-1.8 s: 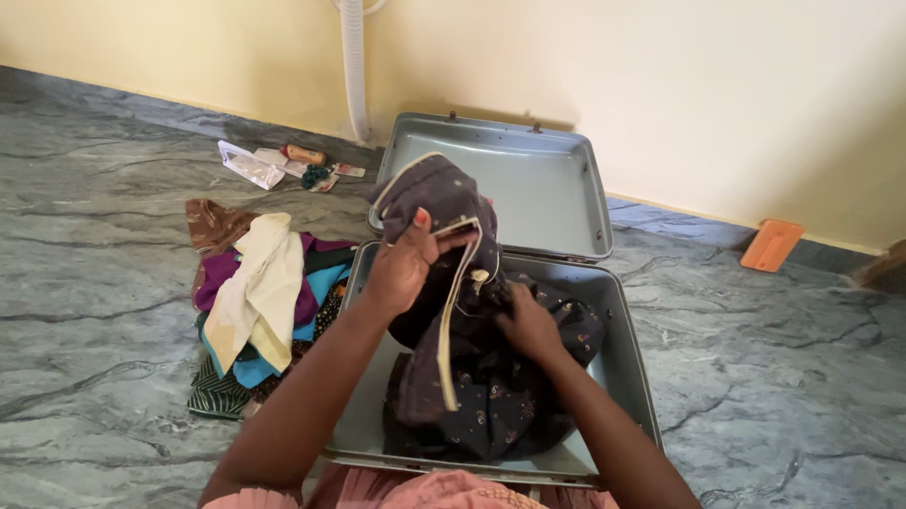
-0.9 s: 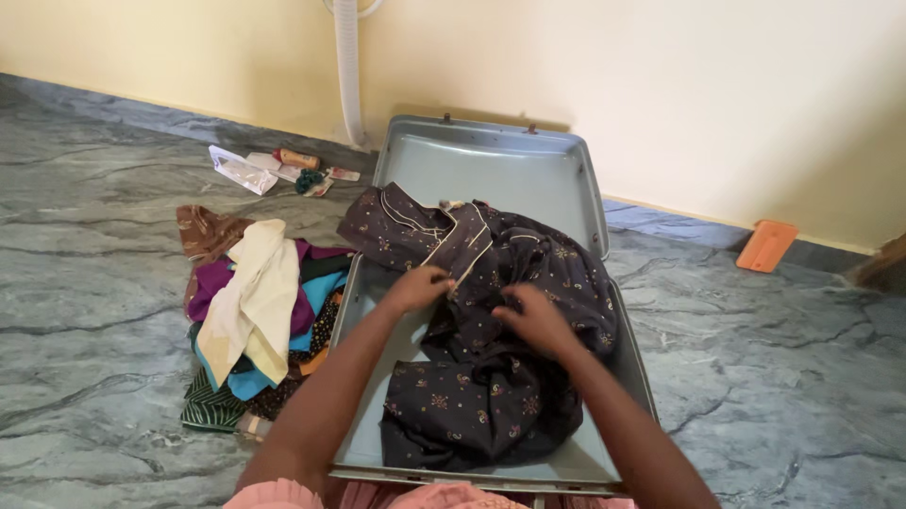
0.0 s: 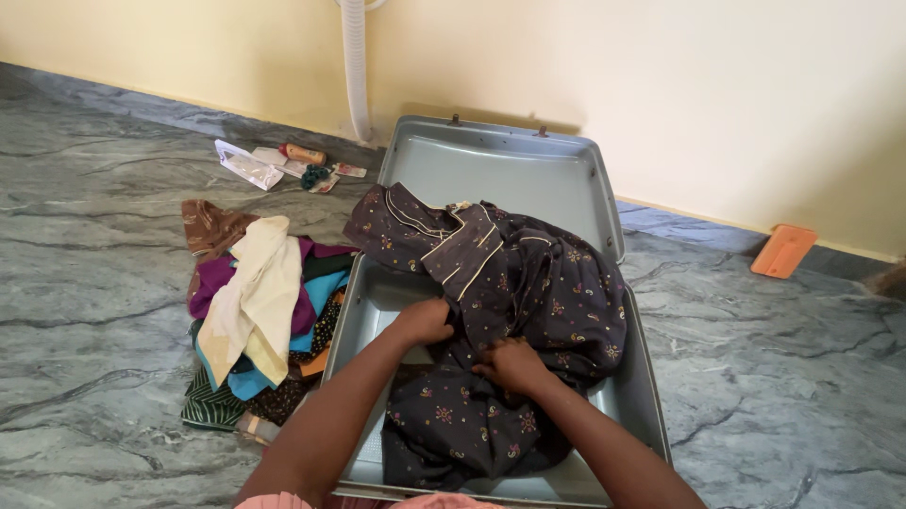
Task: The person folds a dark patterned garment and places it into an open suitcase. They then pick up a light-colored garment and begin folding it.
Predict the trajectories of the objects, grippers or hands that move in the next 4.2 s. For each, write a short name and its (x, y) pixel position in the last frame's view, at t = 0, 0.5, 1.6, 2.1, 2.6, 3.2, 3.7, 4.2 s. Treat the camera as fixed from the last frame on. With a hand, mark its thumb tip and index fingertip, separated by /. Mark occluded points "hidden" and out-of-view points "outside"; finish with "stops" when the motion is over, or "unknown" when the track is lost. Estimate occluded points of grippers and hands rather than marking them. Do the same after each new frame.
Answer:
dark patterned garment: (495, 328) (496, 328) (495, 329) (497, 331) (464, 294) (462, 317) (473, 313) (483, 310)
left hand: (450, 330)/(445, 314) (439, 322)/(445, 316) (449, 324)/(446, 322) (458, 302)/(450, 307) (285, 228)/(296, 220) (332, 229)/(339, 222) (416, 289)/(403, 273) (347, 217)/(348, 230)
right hand: (475, 373)/(480, 360) (474, 375)/(475, 359) (468, 368)/(461, 343) (490, 322)/(507, 301) (706, 216)/(750, 197) (593, 257)/(602, 265) (554, 351)/(576, 370) (664, 255)/(657, 260)

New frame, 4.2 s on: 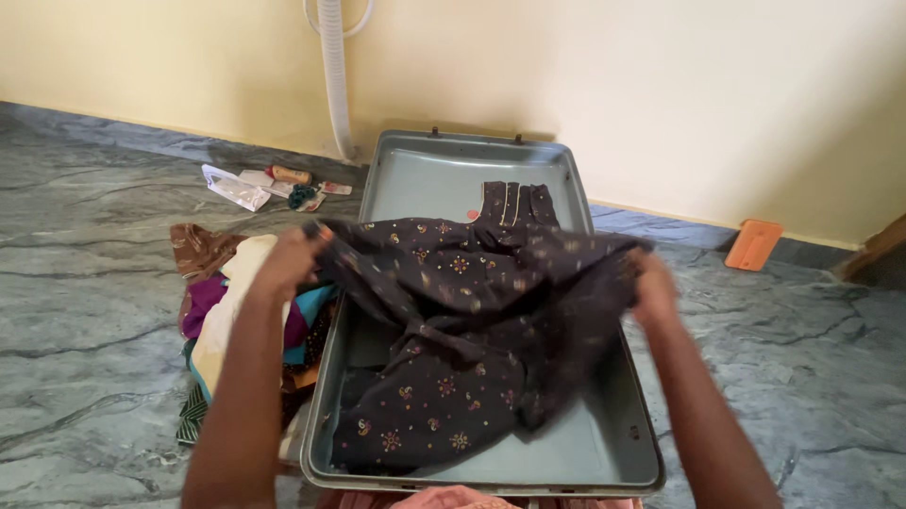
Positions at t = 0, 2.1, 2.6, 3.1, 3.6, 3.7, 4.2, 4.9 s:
dark patterned garment: (467, 314) (506, 101) (480, 219) (494, 270) (482, 268) (478, 275) (473, 285) (457, 276)
left hand: (329, 231)/(331, 243) outside (270, 124)/(258, 125) (305, 221)/(282, 184) (284, 218)/(287, 192) (287, 230)/(295, 210) (333, 285)/(341, 252) (475, 336)/(479, 303)
right hand: (636, 252)/(631, 257) (889, 92)/(839, 89) (795, 172)/(792, 154) (746, 225)/(733, 221) (705, 267)/(709, 237) (692, 285)/(687, 259) (625, 320)/(617, 298) (639, 273)/(650, 256)

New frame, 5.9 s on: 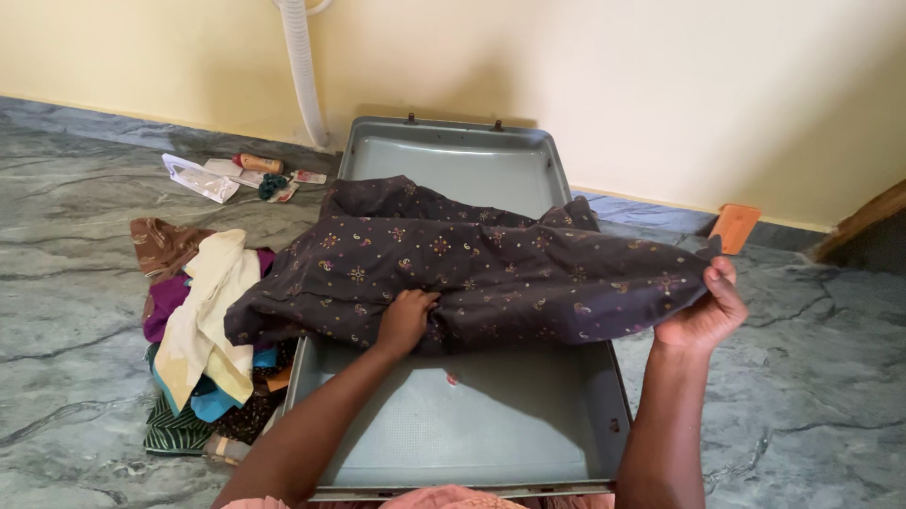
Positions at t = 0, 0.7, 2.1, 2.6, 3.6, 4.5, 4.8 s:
dark patterned garment: (460, 271) (459, 273) (465, 274) (464, 250) (482, 90) (436, 271) (460, 302)
left hand: (436, 309)/(439, 295) (441, 316)/(440, 305) (427, 312)/(429, 305) (349, 200)/(350, 196) unknown
right hand: (710, 273)/(724, 264) (705, 279)/(720, 272) (699, 277)/(712, 270) (691, 240)/(696, 230) (773, 1)/(772, 3) (576, 362)/(571, 351) (671, 389)/(659, 388)

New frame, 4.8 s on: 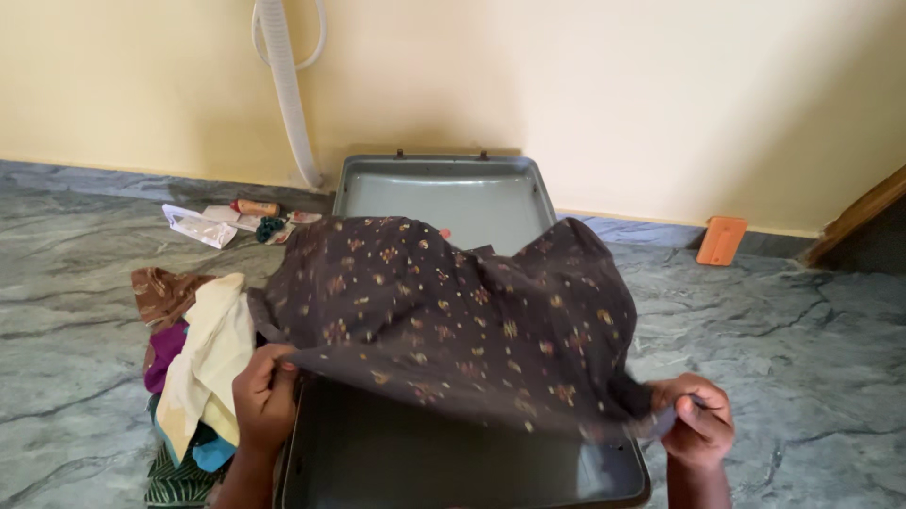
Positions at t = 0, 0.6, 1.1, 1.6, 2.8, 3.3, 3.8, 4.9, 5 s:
dark patterned garment: (453, 322) (429, 341) (429, 347) (423, 337) (407, 352) (403, 350) (416, 351) (407, 350) (406, 350)
left hand: (301, 356)/(304, 352) (395, 438)/(394, 413) (464, 413)/(464, 381) (447, 333)/(436, 313) (437, 343)/(428, 325) (415, 331)/(414, 301) (426, 293)/(414, 263) (443, 318)/(438, 278) (447, 327)/(448, 287)
right hand: (667, 396)/(655, 396) (539, 381)/(531, 368) (507, 273)/(518, 268) (456, 384)/(453, 377) (449, 365)/(471, 321) (484, 314)/(482, 300) (515, 290)/(513, 286) (537, 301)/(517, 295) (522, 319)/(503, 309)

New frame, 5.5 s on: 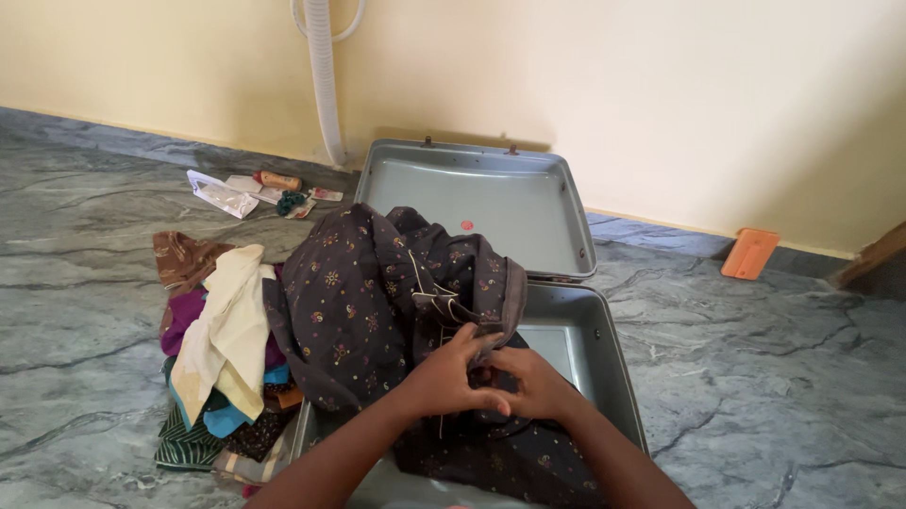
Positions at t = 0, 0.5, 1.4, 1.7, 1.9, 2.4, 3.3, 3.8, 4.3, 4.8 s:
dark patterned garment: (418, 339) (414, 340) (413, 340) (409, 342) (411, 334) (419, 341) (454, 323) (462, 324) (465, 331) (473, 316)
left hand: (501, 391)/(497, 335) (496, 388)/(515, 356) (481, 380)/(503, 355) (500, 391)/(504, 344) outside/(584, 499) outside (492, 301)/(454, 230) (512, 296)/(530, 296) (480, 337)/(480, 319) (589, 370)/(538, 314)
right hand: (489, 396)/(481, 370) (516, 360)/(503, 329) (513, 363)/(493, 327) (511, 356)/(503, 337) (510, 350)/(504, 339) (514, 343)/(506, 331) (595, 194)/(606, 195) (632, 172)/(652, 164) (652, 161)/(673, 156) (641, 177)/(677, 165)

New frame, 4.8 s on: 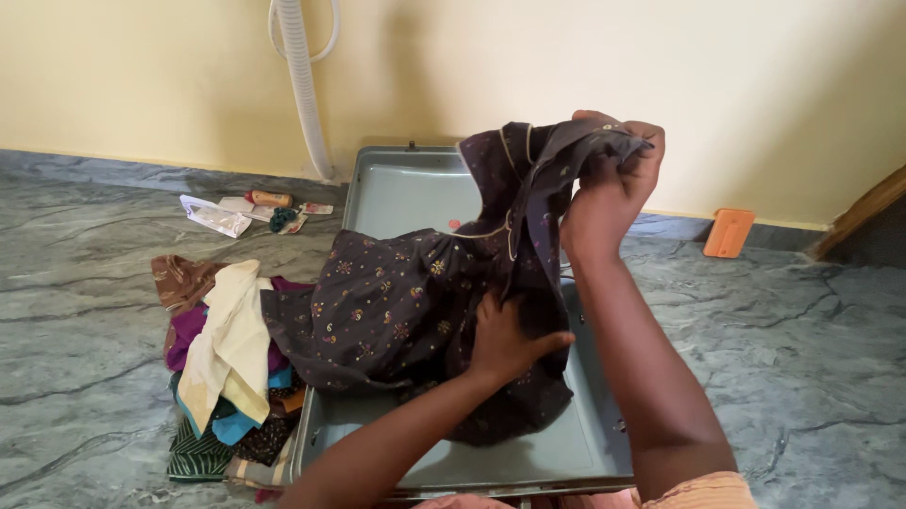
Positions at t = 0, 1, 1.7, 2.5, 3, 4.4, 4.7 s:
dark patterned garment: (453, 297) (490, 149) (503, 245) (427, 305) (449, 297) (453, 288) (450, 290)
left hand: (568, 342)/(518, 295) (398, 15)/(386, 16) (427, 220)/(424, 208) (500, 281)/(495, 280) (485, 357)/(493, 341) (485, 389)/(503, 340) (507, 386)/(525, 368)
right hand: (591, 151)/(620, 136) (804, 46)/(859, 9) (682, 164)/(680, 162) (518, 334)/(494, 271) (544, 246)/(535, 241) (576, 211)/(567, 212) (560, 211)/(552, 214)

